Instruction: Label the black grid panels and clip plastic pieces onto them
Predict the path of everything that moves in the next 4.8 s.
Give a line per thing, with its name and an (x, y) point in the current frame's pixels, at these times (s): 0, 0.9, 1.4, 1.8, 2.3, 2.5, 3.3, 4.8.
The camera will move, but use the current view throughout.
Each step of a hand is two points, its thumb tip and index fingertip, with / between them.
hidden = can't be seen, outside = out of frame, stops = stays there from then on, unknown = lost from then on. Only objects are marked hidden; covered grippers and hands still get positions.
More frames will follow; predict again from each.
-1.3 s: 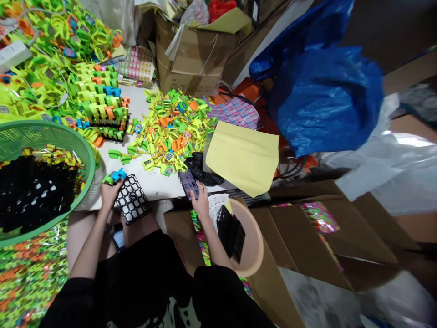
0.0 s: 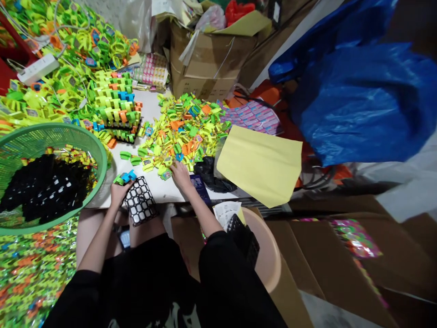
green plastic piece: (169, 169) (145, 179) (140, 177) (140, 179) (139, 177) (140, 177) (140, 175) hidden
right hand: (172, 170)/(168, 168) (138, 182)/(139, 181) (139, 183)/(140, 185) (137, 183)/(136, 183) (138, 182)/(136, 184) (136, 181)/(134, 182) (191, 191)/(202, 182) (148, 182)/(147, 181)

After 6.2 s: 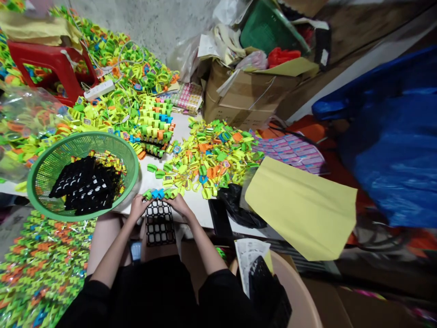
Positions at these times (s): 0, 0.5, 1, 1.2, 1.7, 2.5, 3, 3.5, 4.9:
black grid panel: (160, 221) (160, 217) (162, 206) stops
yellow plastic piece: hidden hidden (181, 195) (181, 194) (169, 197) (156, 196) (153, 195) (149, 192) (154, 194)
left hand: (152, 199)/(149, 199) (150, 196)/(148, 196) (148, 194)/(142, 191) (147, 195)/(143, 189) (148, 195)/(144, 188) (146, 198)/(147, 194) (153, 200)/(148, 192) (151, 195)/(149, 192) (151, 200)/(151, 197)
right hand: (162, 198)/(161, 196) (174, 196)/(172, 193) (188, 194)/(179, 189) (188, 192)/(181, 187) (161, 199)/(161, 195) (149, 201)/(151, 199) (149, 199)/(145, 197) unknown

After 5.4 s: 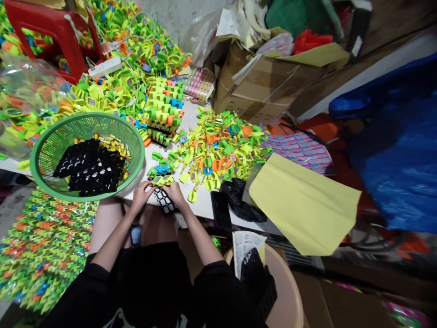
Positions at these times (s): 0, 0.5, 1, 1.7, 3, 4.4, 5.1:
yellow plastic piece: (193, 196) (193, 196) (196, 197) (173, 186) (163, 183) hidden hidden
yellow plastic piece: hidden hidden hidden (185, 177) (183, 175) (167, 181) (167, 181)
right hand: (161, 185)/(159, 184) (158, 183)/(156, 182) (202, 190)/(196, 187) (162, 185)/(161, 184) (190, 173)/(185, 170) (169, 183)/(165, 182) (193, 187)/(190, 177)

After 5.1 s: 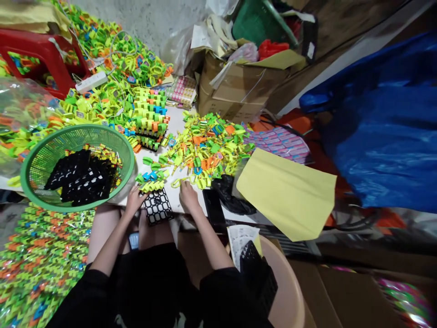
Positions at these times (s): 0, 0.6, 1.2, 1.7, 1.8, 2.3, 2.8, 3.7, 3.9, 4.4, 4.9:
yellow plastic piece: (177, 183) (176, 184) (172, 184) (167, 184) (166, 184) (167, 184) (168, 184) (168, 184) (168, 184) (168, 181) hidden
right hand: (184, 189)/(181, 179) (168, 184)/(167, 184) (163, 187)/(162, 186) (159, 189)/(160, 188) (159, 188)/(160, 187) (158, 188)/(157, 185) (158, 189)/(158, 186) (158, 189)/(157, 186) (158, 189)/(157, 185) (166, 184)/(165, 182) unknown

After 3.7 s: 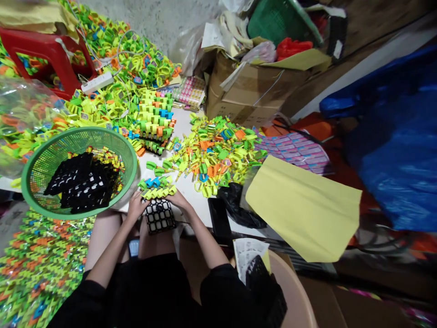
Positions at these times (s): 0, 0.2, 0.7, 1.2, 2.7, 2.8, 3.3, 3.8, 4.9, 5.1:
left hand: (148, 199)/(148, 193) (148, 199)/(148, 193) (148, 197)/(147, 192) (149, 198)/(147, 195) (150, 196)/(152, 194) (150, 197)/(151, 194) (157, 228)/(152, 231) (157, 244)/(142, 250) (139, 205)/(138, 201) (137, 209)/(138, 205)
right hand: (160, 196)/(159, 192) (161, 196)/(159, 191) (169, 191)/(168, 189) unknown

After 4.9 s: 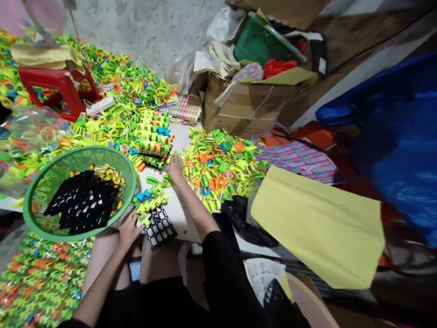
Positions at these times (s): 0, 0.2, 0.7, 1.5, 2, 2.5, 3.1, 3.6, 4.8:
green plastic piece: hidden hidden hidden hidden (180, 203) (186, 207) (159, 213) (150, 214) hidden
green plastic piece: hidden hidden hidden hidden hidden hidden (192, 214) (192, 214) (164, 213)
left hand: (141, 223)/(139, 218) (139, 227)/(139, 222) (138, 226)/(139, 220) (140, 223)/(139, 218) (144, 215)/(142, 208) (144, 215)/(144, 215) (144, 217)/(144, 217) (143, 217)/(143, 217) (148, 215)/(147, 211)
right hand: (168, 165)/(171, 159) (165, 165)/(167, 158) (174, 183)/(173, 178) (166, 195)/(163, 188) (187, 207)/(186, 202) (177, 209)/(178, 208) (152, 216)/(151, 216) (151, 216)/(146, 215) (155, 213)/(156, 212)

